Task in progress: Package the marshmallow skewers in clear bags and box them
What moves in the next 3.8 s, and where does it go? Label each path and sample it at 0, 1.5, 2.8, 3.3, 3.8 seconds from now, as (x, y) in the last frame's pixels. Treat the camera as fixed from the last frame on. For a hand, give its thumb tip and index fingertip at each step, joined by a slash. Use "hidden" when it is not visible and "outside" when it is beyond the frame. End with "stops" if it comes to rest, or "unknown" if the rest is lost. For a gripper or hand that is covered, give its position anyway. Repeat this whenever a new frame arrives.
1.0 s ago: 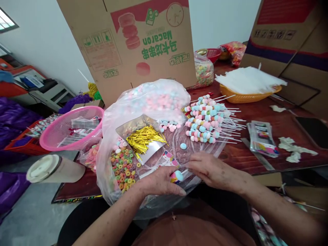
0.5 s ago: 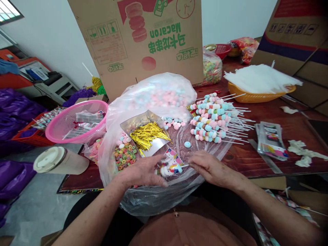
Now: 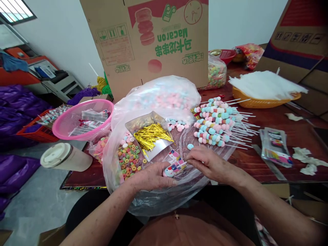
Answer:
pastel marshmallow skewer: (170, 172) (153, 182) (127, 171) (136, 174) (145, 184)
clear printed candy bag: (168, 172) (152, 185) (126, 173) (136, 177) (145, 186)
gold twist tie: hidden hidden hidden (142, 156) (140, 165)
right hand: (185, 163)/(184, 167) (161, 167)/(164, 173) (144, 142)/(148, 147) (146, 156)/(148, 161) (149, 165)/(151, 159)

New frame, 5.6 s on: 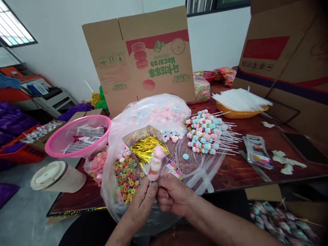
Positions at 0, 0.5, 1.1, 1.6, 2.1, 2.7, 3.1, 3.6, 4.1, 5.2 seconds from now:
pastel marshmallow skewer: (156, 165) (230, 169) hidden hidden hidden hidden hidden hidden hidden hidden
clear printed candy bag: (156, 165) (230, 169) hidden hidden hidden hidden hidden hidden hidden hidden
clear printed candy bag: hidden hidden hidden (167, 177) (167, 175) (168, 177) (169, 178) (163, 182) (160, 181) (169, 181)
pastel marshmallow skewer: hidden hidden hidden hidden hidden (171, 148) (181, 145) (192, 149) (186, 164) (181, 178)
left hand: (156, 182)/(160, 177) (178, 177)/(174, 175) (170, 166)/(166, 167) (169, 170)/(165, 171) (160, 170)/(163, 172) (170, 177)/(167, 176) (165, 177)/(166, 184) (149, 179)/(154, 176) (151, 181)/(157, 176) (177, 193)/(174, 176)
right hand: (149, 181)/(159, 189) (225, 179)/(223, 177) (268, 169)/(262, 162) (171, 164)/(176, 173) (212, 138)/(210, 143) (172, 167)/(175, 170) (176, 161)/(180, 168) (194, 160)/(193, 162) (208, 162)/(196, 160) (203, 173)/(195, 175)

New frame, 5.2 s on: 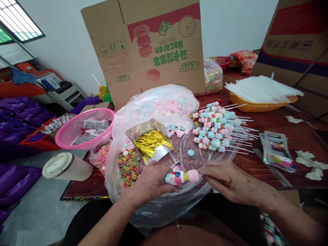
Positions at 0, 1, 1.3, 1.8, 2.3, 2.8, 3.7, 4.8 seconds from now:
clear printed candy bag: (171, 178) (174, 179) (171, 177) (172, 179) (173, 177) (164, 199) (154, 195) (130, 192)
pastel marshmallow skewer: (183, 177) (179, 179) (176, 176) (176, 179) (175, 178) (165, 197) (155, 194) (130, 190)
left hand: (178, 192)/(176, 173) (180, 192)/(176, 179) (179, 186)/(178, 173) (182, 195)/(167, 184) (178, 183)/(179, 174) (173, 182)/(170, 193) (167, 184)/(163, 191) (133, 171)/(135, 173)
right hand: (208, 174)/(199, 176) (198, 180)/(193, 186) (198, 175)/(199, 182) (202, 178)/(203, 186) (189, 179)/(189, 184) (179, 169)/(170, 155) (168, 167)/(166, 168) (157, 143)/(156, 145)

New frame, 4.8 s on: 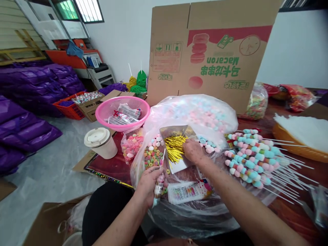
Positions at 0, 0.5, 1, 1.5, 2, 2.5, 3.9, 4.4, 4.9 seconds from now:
clear printed candy bag: (159, 187) (164, 187) (163, 188) (163, 186) (170, 193) (180, 210) (251, 201) hidden hidden
pastel marshmallow skewer: (159, 185) (164, 184) (163, 185) (163, 183) (171, 191) (180, 209) (251, 202) hidden hidden
gold twist tie: hidden hidden hidden hidden (174, 170) (187, 184) hidden hidden hidden
clear printed candy bag: hidden hidden hidden hidden hidden hidden (194, 188) (199, 188) (210, 188)
left hand: (166, 167)/(165, 170) (167, 167)/(170, 169) (166, 165)/(168, 168) (165, 166)/(168, 168) (179, 176)/(179, 179) (193, 190)/(189, 200) (227, 228)/(219, 221) (196, 181)/(193, 181) (209, 185)/(207, 187)
right hand: (187, 147)/(184, 149) (191, 152)/(187, 151) (195, 148)/(195, 151) (185, 145)/(185, 144) (179, 177)/(182, 185) (191, 193)/(189, 197) (250, 213)/(242, 209) outside (222, 189)/(218, 182)

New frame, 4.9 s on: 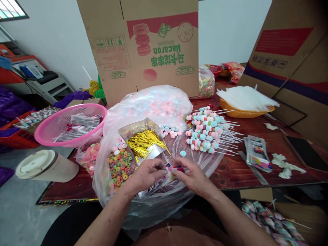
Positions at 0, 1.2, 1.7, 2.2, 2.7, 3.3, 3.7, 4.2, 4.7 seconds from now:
clear printed candy bag: (163, 176) (157, 172) (163, 176) (168, 181) (162, 182) (167, 182) (167, 182) (159, 180) (164, 190)
pastel marshmallow skewer: hidden (195, 142) (180, 173) (176, 181) (172, 180) (175, 183) (174, 184) (170, 187) (173, 185)
left hand: (165, 172)/(165, 175) (151, 171)/(156, 169) (162, 176)/(164, 167) (179, 196)/(173, 182) (164, 194)/(159, 184) (168, 191)/(163, 183) (171, 182)/(165, 181) (160, 181)/(154, 177) (180, 214)/(169, 196)
right hand: (174, 171)/(172, 167) (210, 149)/(203, 145) (206, 172)/(191, 168) (198, 181)/(191, 185) (190, 179)/(188, 183) (197, 187)/(190, 189) (189, 190)/(193, 199) (190, 196)/(193, 205) (194, 176)/(186, 172)

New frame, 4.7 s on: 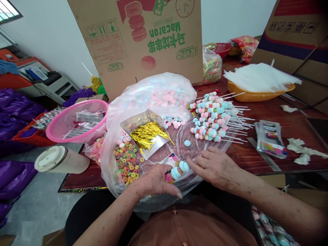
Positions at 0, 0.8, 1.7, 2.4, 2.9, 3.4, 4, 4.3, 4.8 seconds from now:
clear printed candy bag: (167, 178) hidden (169, 170) (173, 172) (159, 177) (168, 176) stops
pastel marshmallow skewer: (176, 172) (175, 172) (174, 170) (175, 174) (170, 174) (173, 176) (175, 178) (172, 178) (171, 177)
right hand: (197, 163)/(189, 160) (191, 176)/(191, 181) (188, 175)/(188, 180) (184, 176)/(190, 183) (192, 175)/(199, 183) (190, 178)/(196, 186) (192, 180)/(190, 184) (182, 177)/(182, 181) (174, 172)/(163, 163)

